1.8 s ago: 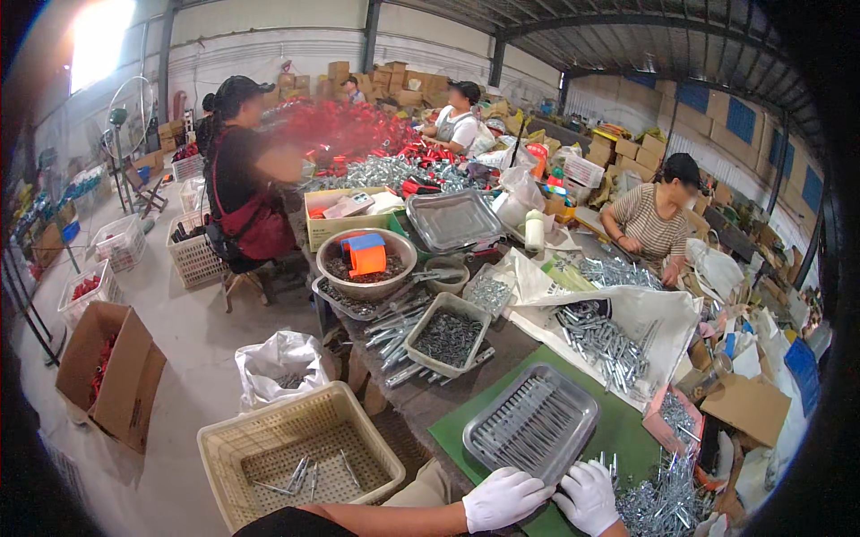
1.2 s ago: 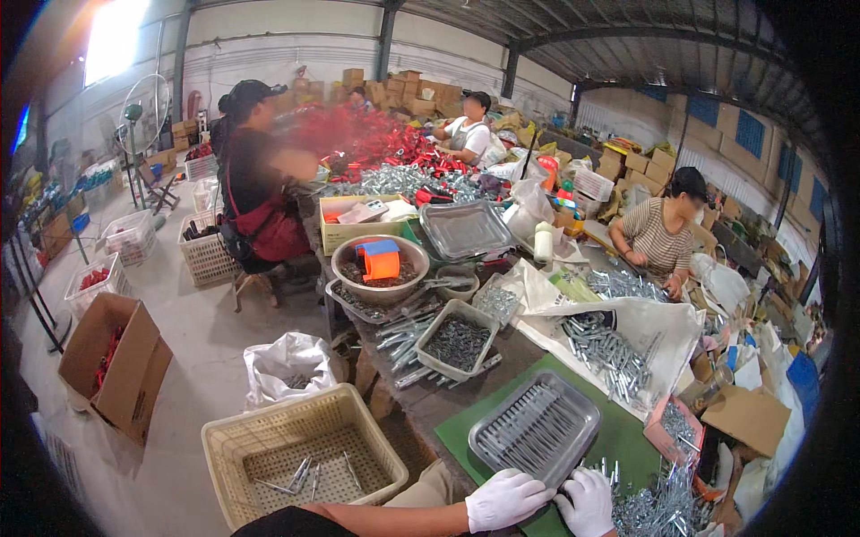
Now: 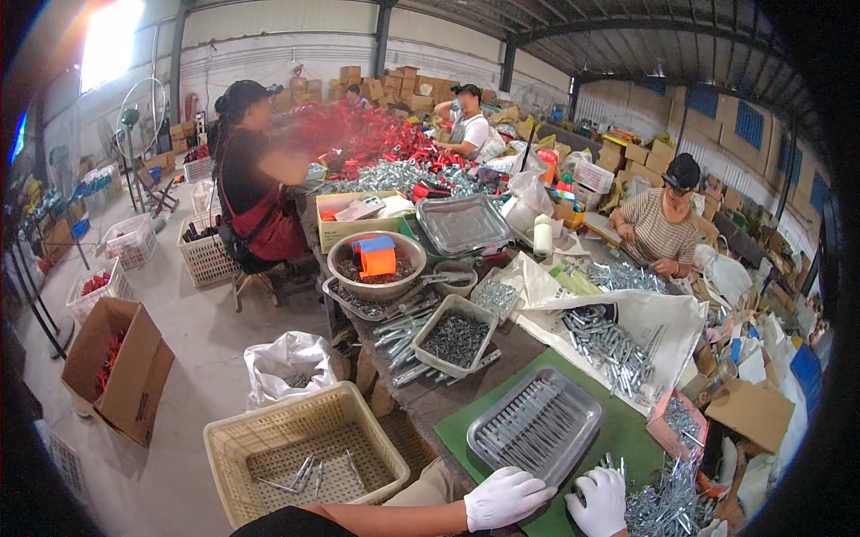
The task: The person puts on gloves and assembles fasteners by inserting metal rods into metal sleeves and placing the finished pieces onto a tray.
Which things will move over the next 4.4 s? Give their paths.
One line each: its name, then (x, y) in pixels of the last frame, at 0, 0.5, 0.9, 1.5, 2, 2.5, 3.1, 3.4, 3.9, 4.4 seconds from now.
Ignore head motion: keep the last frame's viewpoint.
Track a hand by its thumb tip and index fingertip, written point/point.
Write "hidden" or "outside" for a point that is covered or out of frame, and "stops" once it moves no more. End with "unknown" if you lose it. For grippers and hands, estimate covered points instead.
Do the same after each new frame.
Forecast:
short metal sleeve: hidden hidden hidden hidden hidden (608, 425) (617, 480) (558, 531) outside hidden
left hand: (533, 504)/(555, 487) (524, 510)/(541, 498) (529, 501)/(548, 491) (540, 508)/(552, 495) (541, 510)/(552, 496) (536, 507)/(552, 489) (527, 497)/(547, 488) (548, 534)/(567, 522) outside/(565, 536) outside
right hand: (570, 499)/(581, 484) (565, 505)/(580, 488) (604, 443)/(611, 436) (601, 416)/(601, 408) (597, 414)/(599, 405) (609, 428)/(614, 423) (610, 487)/(615, 483) outside/(567, 534) (602, 510)/(603, 501) (596, 512)/(607, 507)

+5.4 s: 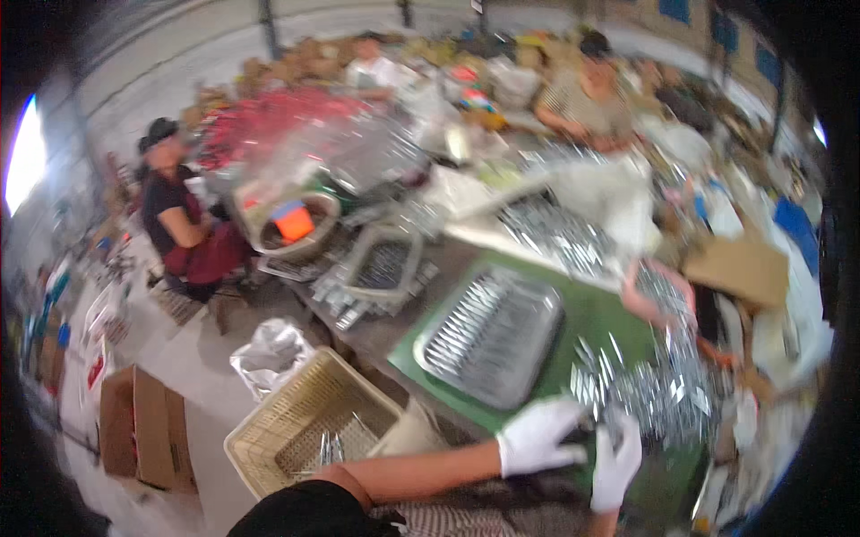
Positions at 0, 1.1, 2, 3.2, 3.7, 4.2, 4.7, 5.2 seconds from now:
thin metal rod: hidden hidden hidden (618, 441) (617, 436) (616, 439) (602, 458) (603, 468)
left hand: (579, 454)/(589, 409) (591, 401)/(589, 354) (577, 428)/(580, 419) (576, 458)/(573, 450) (577, 454)/(574, 446) (573, 454)/(573, 443) (572, 453)/(575, 443) (577, 462)/(578, 454)
right hand: (602, 434)/(613, 415) (620, 380)/(639, 359) (679, 375)/(682, 367) (623, 450)/(626, 442) (621, 449)/(626, 441) (621, 450)/(625, 441) (614, 472)/(615, 461) (613, 477)/(615, 469)

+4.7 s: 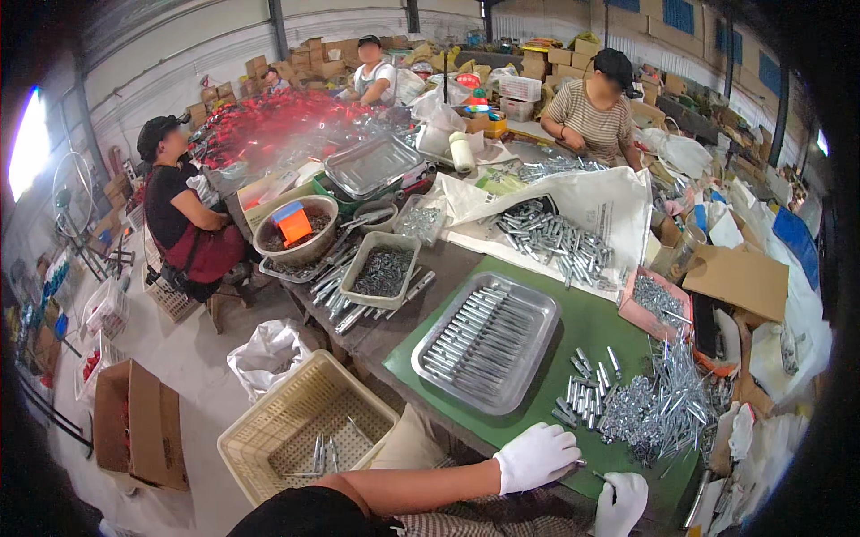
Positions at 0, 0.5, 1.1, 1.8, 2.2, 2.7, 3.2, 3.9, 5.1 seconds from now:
cylindrical steel tool: (699, 497) (699, 497) (699, 497) (699, 497) (699, 497) (699, 497) (699, 497) hidden (625, 492)
right hand: (609, 488)/(610, 477) (608, 492)/(610, 484) (605, 487)/(606, 481) (635, 475)/(638, 472) (635, 460)/(637, 459) (588, 474)/(593, 462) (590, 480)/(591, 467) (684, 497)/(706, 476) (598, 506)/(644, 478)

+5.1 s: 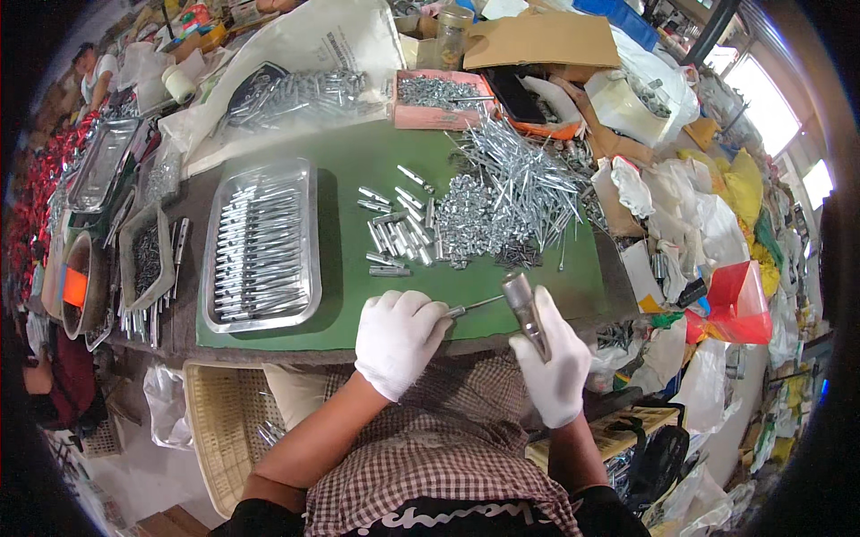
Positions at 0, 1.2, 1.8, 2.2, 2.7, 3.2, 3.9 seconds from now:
short metal sleeve: (454, 311) (481, 314) (253, 187) hidden hidden hidden hidden
thin metal rod: (484, 302) (502, 310) (277, 183) hidden hidden hidden hidden
cylindrical steel tool: (525, 315) (618, 268) stops
left hand: (442, 322)/(441, 314) (473, 324)/(466, 313) (248, 194)/(251, 189) (253, 196)/(261, 193) (337, 193)/(338, 174) (207, 248)/(231, 273) (353, 319)/(349, 315)
right hand: (509, 338)/(538, 286) (565, 229)/(560, 206) (536, 251)/(537, 236) (483, 283)/(483, 275) (436, 315)/(437, 260) (330, 432)/(294, 388) (756, 392)/(738, 440)

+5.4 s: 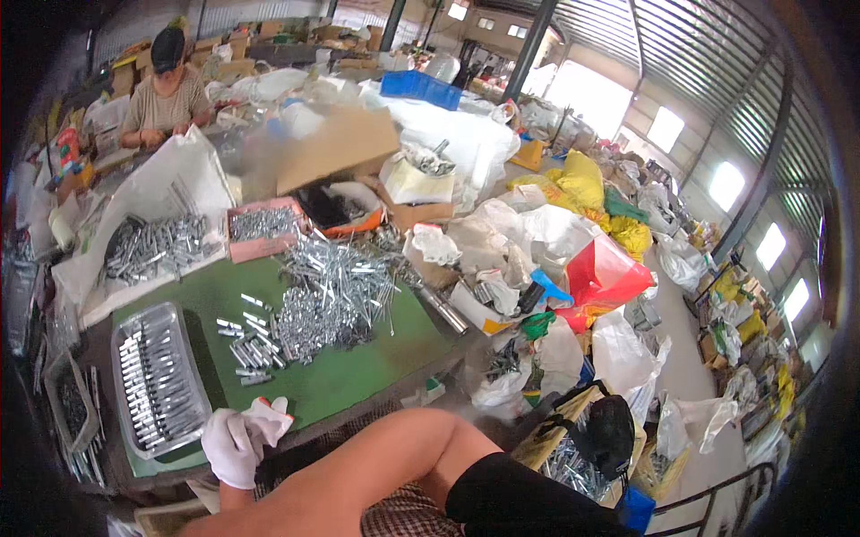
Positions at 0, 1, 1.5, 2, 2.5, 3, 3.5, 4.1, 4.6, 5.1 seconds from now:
left hand: (238, 418)/(241, 426) (258, 415)/(256, 409) (259, 420)/(254, 417) (244, 416)/(242, 418) (259, 415)/(254, 408) (262, 417)/(257, 411) (224, 401)/(244, 407) (187, 382)/(193, 374) (323, 438)/(300, 419) (297, 428)/(289, 414)

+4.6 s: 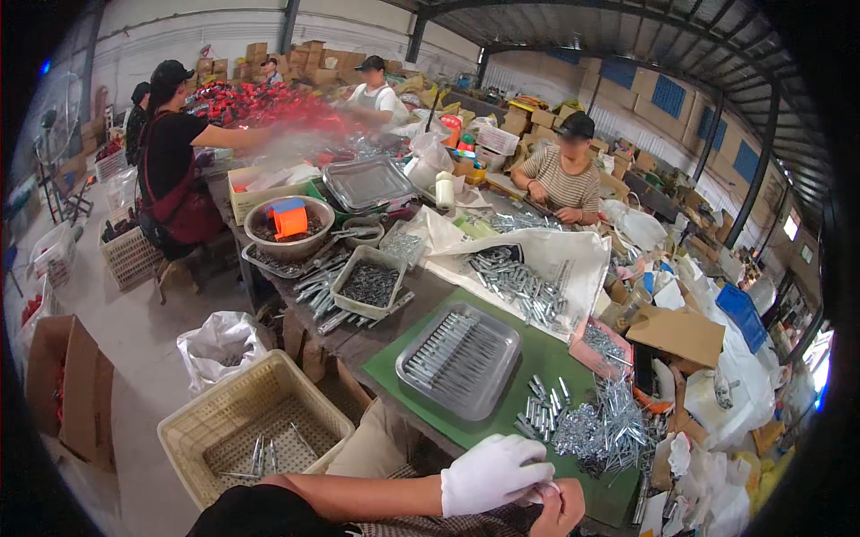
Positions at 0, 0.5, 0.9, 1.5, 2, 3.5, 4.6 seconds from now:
left hand: (538, 492)/(545, 471) (536, 473)/(540, 462) (547, 517)/(550, 509) (544, 479)/(550, 459) (541, 508)/(546, 489) (538, 478)/(544, 456) (536, 503)/(540, 486)
right hand: (549, 490)/(546, 491) (526, 479)/(529, 469) (548, 452)/(545, 428) (545, 453)/(549, 416) (566, 463)/(564, 437) (539, 470)/(540, 429) (540, 468)/(529, 430)

